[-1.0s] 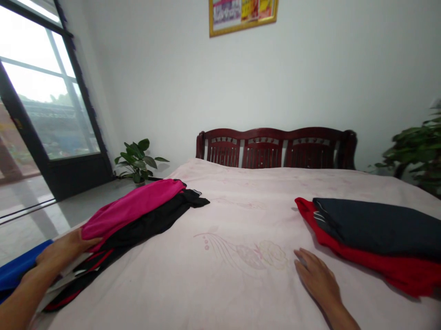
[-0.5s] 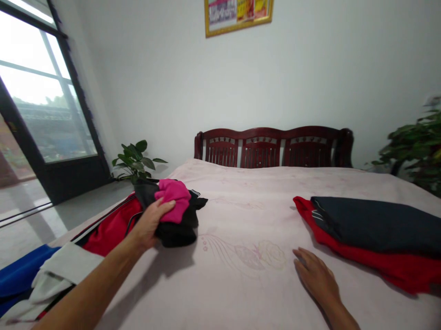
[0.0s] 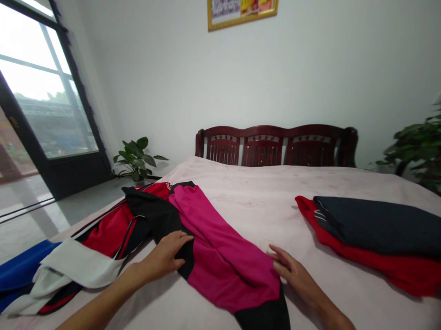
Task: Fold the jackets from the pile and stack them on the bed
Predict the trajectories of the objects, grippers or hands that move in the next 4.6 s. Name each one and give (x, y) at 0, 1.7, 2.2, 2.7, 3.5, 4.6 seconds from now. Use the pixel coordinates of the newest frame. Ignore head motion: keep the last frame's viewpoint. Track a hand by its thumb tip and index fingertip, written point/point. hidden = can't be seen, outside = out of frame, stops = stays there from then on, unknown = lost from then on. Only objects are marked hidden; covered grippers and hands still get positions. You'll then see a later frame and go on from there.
pink and black zip jacket: (210, 252) (225, 215) (231, 168) (227, 230) (228, 225) (225, 243)
left hand: (180, 263)/(196, 242) (176, 189)/(176, 185) (132, 116)/(147, 117) (190, 178)/(187, 174) (190, 216)/(193, 214) (191, 239)/(193, 227)
right hand: (274, 260)/(269, 246) (299, 196)/(291, 194) unknown

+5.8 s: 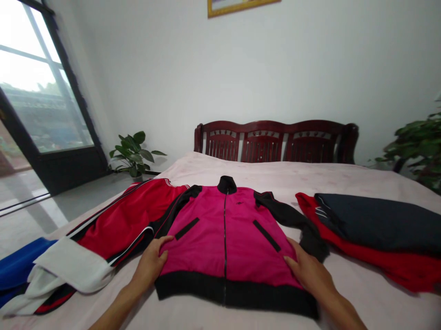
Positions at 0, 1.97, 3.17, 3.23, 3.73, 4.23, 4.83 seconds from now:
pink and black zip jacket: (225, 243) (226, 239) (190, 238) (190, 239) (222, 233) (227, 238) (226, 238)

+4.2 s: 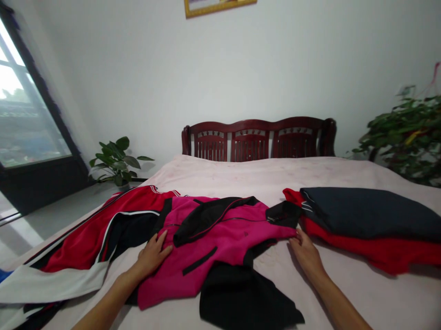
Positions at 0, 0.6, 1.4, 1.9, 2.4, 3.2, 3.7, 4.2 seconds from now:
pink and black zip jacket: (217, 243) (216, 243) (216, 246) (213, 237) (214, 235) (219, 256) (219, 249) (224, 239)
left hand: (169, 244)/(166, 231) (169, 267)/(173, 250) (165, 299)/(173, 276) (140, 293)/(160, 278) (133, 294)/(156, 272) (146, 256)/(151, 246) (179, 207)/(173, 211) (176, 199)/(177, 197)
right hand: (291, 236)/(291, 225) (311, 229)/(302, 219) (283, 316)/(261, 270) (250, 181)/(244, 178) (280, 251)/(266, 239) (292, 265)/(284, 266) (261, 211)/(266, 213) (273, 199)/(275, 198)

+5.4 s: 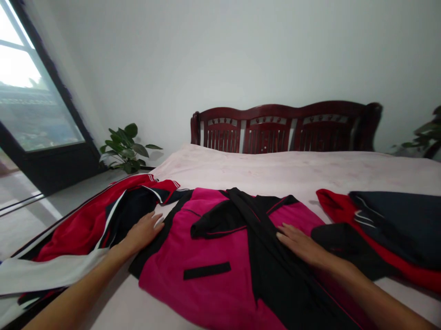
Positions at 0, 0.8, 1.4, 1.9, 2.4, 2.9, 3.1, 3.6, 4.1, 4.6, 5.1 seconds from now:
pink and black zip jacket: (238, 252) (247, 252) (247, 251) (243, 239) (246, 244) (247, 242) (249, 242) (248, 242) stops
left hand: (161, 223)/(161, 214) (142, 251)/(146, 240) (160, 269)/(162, 268) (178, 254)/(188, 246) (227, 292)/(235, 272) (251, 238)/(253, 243) (249, 225)/(252, 224) (184, 215)/(186, 201) (155, 264)/(156, 250) (160, 263)/(161, 247) (167, 239)/(166, 236)
right hand: (279, 237)/(277, 228) (334, 297)/(333, 284) (312, 254)/(308, 249) (303, 240)/(304, 239) (299, 242)/(289, 232) (286, 298)/(272, 281) (291, 288)/(278, 270) (318, 264)/(305, 253) (325, 269)/(307, 248) (310, 249)/(304, 255) (302, 249)/(302, 247)

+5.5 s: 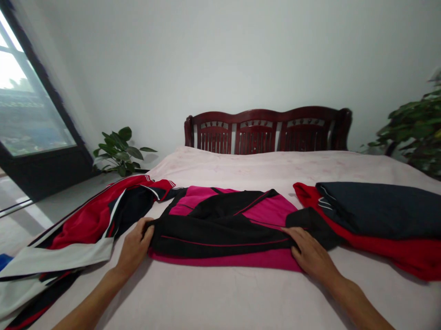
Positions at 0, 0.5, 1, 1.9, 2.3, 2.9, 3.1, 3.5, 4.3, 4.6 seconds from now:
pink and black zip jacket: (231, 229) (230, 230) (230, 231) (232, 226) (232, 247) (226, 255) (225, 250) (227, 246) (225, 247) (226, 252)
left hand: (154, 225)/(156, 221) (147, 240)/(152, 241) (169, 243)/(165, 237) (172, 227)/(165, 219) (152, 249)/(153, 240) (171, 217)/(173, 214) (178, 202)/(181, 203) (184, 193)/(186, 194) (172, 216)/(177, 216) (187, 233)/(192, 222)
right hand: (297, 245)/(281, 228) (302, 249)/(290, 244) (255, 232)/(260, 231) (284, 253)/(269, 239) (305, 280)/(287, 269) (250, 227)/(237, 222) (237, 218)/(234, 219) (258, 194)/(257, 191) (269, 207)/(263, 205) (279, 210)/(268, 202)

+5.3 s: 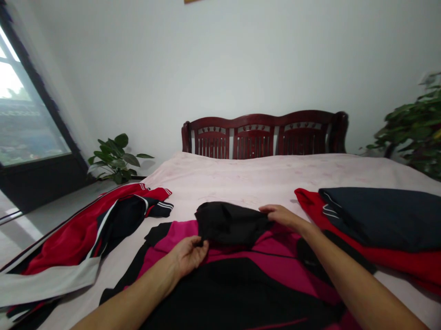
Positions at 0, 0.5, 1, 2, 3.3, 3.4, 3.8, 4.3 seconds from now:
pink and black zip jacket: (227, 269) (226, 272) (226, 269) (233, 271) (238, 270) (238, 270) (236, 275) (236, 276)
left hand: (205, 240)/(208, 232) (177, 241)/(166, 237) (162, 221)/(165, 218) (141, 280)/(149, 271) (157, 282)/(161, 276) (149, 273)/(153, 267) (140, 274)/(140, 261) (134, 272)/(130, 281)
right hand: (268, 217)/(256, 210) (267, 215)/(271, 213) (272, 212)/(273, 217) (250, 257)/(252, 248) (234, 252)/(234, 235) (235, 252)/(234, 235) (209, 284)/(208, 275) (193, 307)/(193, 311)

